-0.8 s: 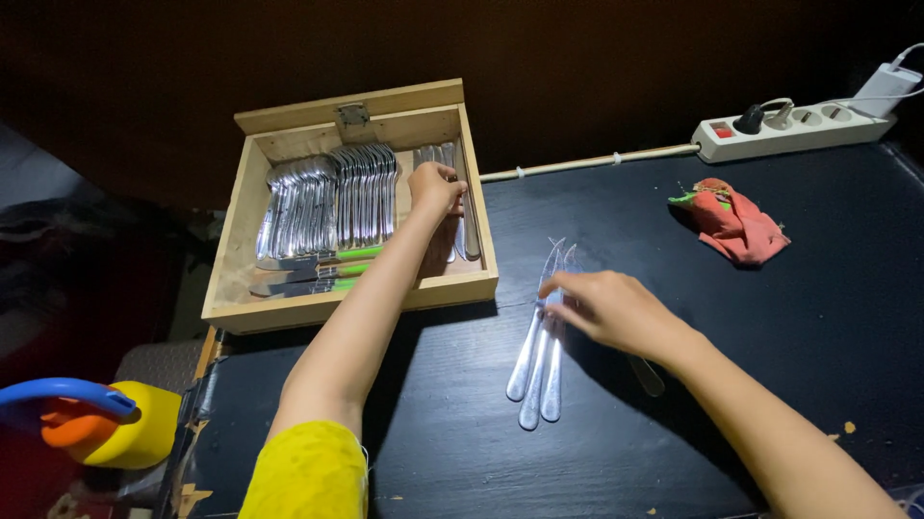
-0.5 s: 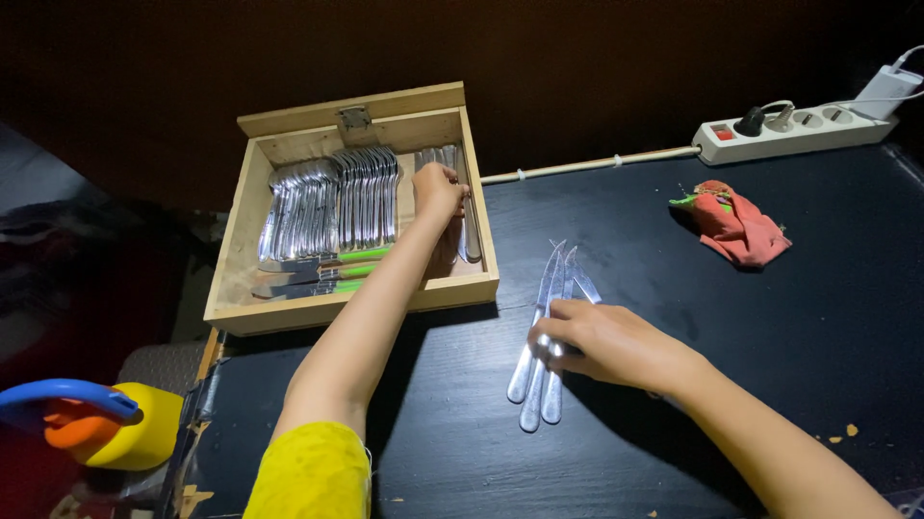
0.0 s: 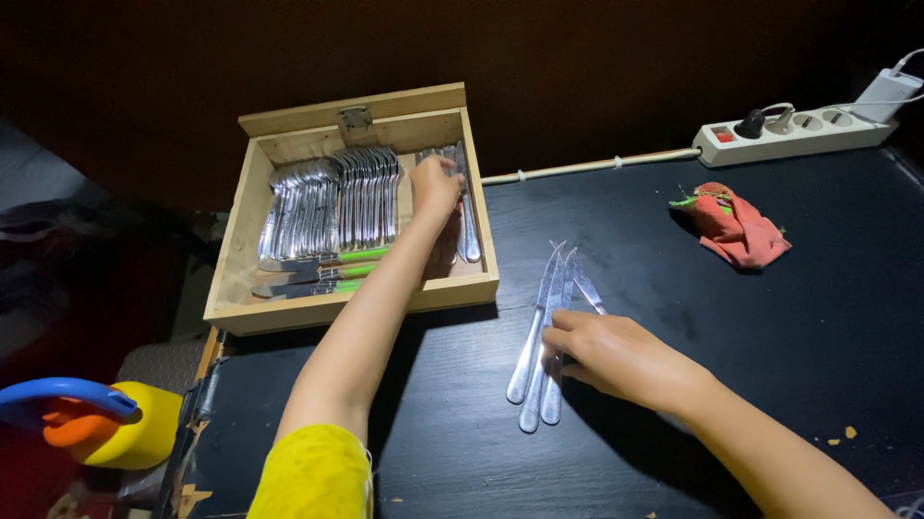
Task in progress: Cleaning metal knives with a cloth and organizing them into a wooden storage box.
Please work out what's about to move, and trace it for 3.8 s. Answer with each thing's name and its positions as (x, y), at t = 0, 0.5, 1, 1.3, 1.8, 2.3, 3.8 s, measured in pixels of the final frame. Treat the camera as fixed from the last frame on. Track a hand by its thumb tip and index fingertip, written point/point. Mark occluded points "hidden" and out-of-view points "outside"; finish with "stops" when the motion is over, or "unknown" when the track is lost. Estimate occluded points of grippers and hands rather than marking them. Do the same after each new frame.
silver table knife: (543, 350) (542, 345) (550, 340) (556, 345) (560, 334) (531, 219) (443, 203)
silver table knife: (554, 371) (554, 371) (572, 350) (585, 359) (612, 373) (612, 373) (586, 343)
left hand: (463, 180)/(453, 171) (458, 147)/(463, 133) (442, 140)/(449, 127) (446, 143)/(449, 131) (453, 145)/(460, 136) (540, 224)/(538, 223) (451, 174)/(440, 166)
right hand: (572, 375)/(561, 356) (569, 364)/(559, 354) (567, 331)/(570, 312) (569, 338)/(569, 324) (580, 333)/(591, 327) (559, 277)/(549, 227) (569, 374)/(567, 374)

